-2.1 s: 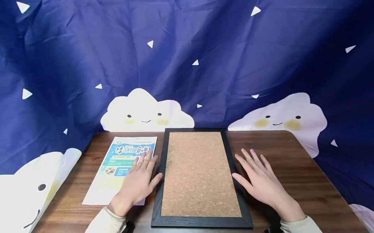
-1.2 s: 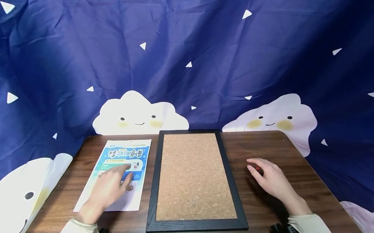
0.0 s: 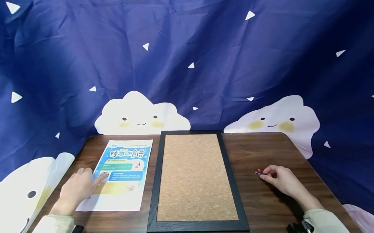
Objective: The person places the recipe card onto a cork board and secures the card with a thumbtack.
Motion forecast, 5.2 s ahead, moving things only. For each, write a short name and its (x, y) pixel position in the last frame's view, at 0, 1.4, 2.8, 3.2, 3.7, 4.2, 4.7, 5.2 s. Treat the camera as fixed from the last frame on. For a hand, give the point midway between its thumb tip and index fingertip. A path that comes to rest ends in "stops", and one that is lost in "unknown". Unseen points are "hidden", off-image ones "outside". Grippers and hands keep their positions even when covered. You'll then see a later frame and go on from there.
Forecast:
colorful printed recipe card: (119, 172) (118, 172) (152, 169) (168, 168) (182, 169) (189, 170) (193, 170) (195, 170)
blue thumbtack: (262, 174) (264, 172) (255, 165) (245, 162) (238, 160) (231, 157) (223, 152) (217, 144)
left hand: (102, 176) (98, 176) (134, 174) (150, 174) (164, 176) (172, 175) (176, 176) (179, 176)
right hand: (265, 176) (268, 174) (260, 164) (251, 161) (244, 159) (237, 155) (229, 151) (221, 145)

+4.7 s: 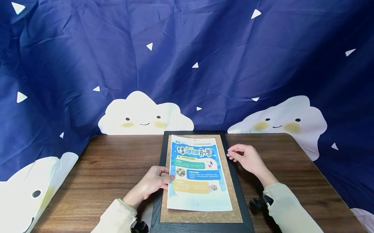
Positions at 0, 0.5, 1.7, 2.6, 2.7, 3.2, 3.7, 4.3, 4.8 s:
blue thumbtack: (227, 153) (221, 145) (214, 139) stops
right hand: (233, 152) (225, 146) (218, 139) (218, 141) (219, 141) (219, 141) (229, 144) (248, 157) (259, 163)

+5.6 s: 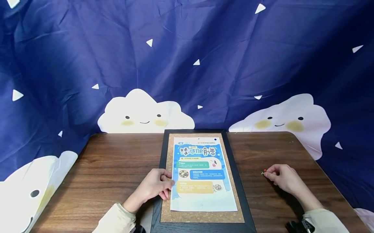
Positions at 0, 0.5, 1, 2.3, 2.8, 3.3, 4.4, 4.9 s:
purple thumbtack: (265, 173) (264, 172) (251, 167) (215, 151) (203, 147) (193, 144) (178, 139) (177, 139)
right hand: (270, 174) (268, 174) (256, 168) (219, 151) (207, 148) (198, 145) (183, 139) (181, 139)

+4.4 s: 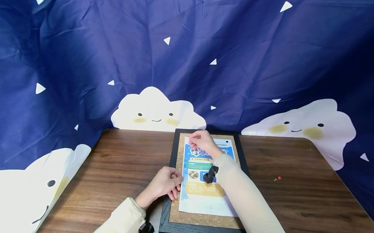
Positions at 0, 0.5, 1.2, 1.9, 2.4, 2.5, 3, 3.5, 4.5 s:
right hand: (194, 139) (192, 139) (192, 140) (193, 140) (195, 140) (197, 140) (206, 148) (222, 157) (271, 170)

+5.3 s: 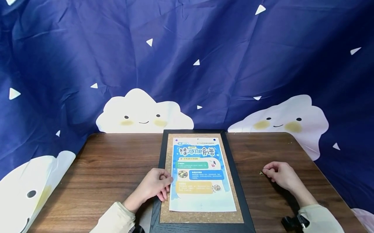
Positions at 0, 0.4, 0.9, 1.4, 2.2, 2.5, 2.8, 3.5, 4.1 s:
red thumbtack: (264, 170) (264, 170) (254, 169) (232, 174) (200, 187) (189, 194) (182, 198) (173, 206) (173, 207)
right hand: (268, 171) (268, 171) (258, 170) (237, 175) (204, 190) (194, 196) (186, 200) (178, 207) (178, 208)

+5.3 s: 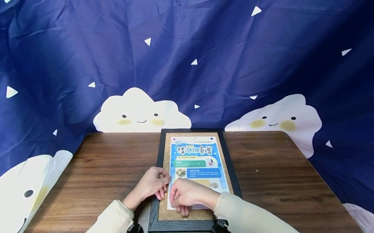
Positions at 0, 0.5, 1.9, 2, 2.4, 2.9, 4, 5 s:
green thumbtack: (257, 171) (257, 171) (257, 171) (257, 171) (257, 171) (260, 171) (242, 179) (225, 199)
right hand: (176, 206) (187, 197) (259, 168) (260, 169) (261, 171) (264, 172) (246, 181) (228, 201)

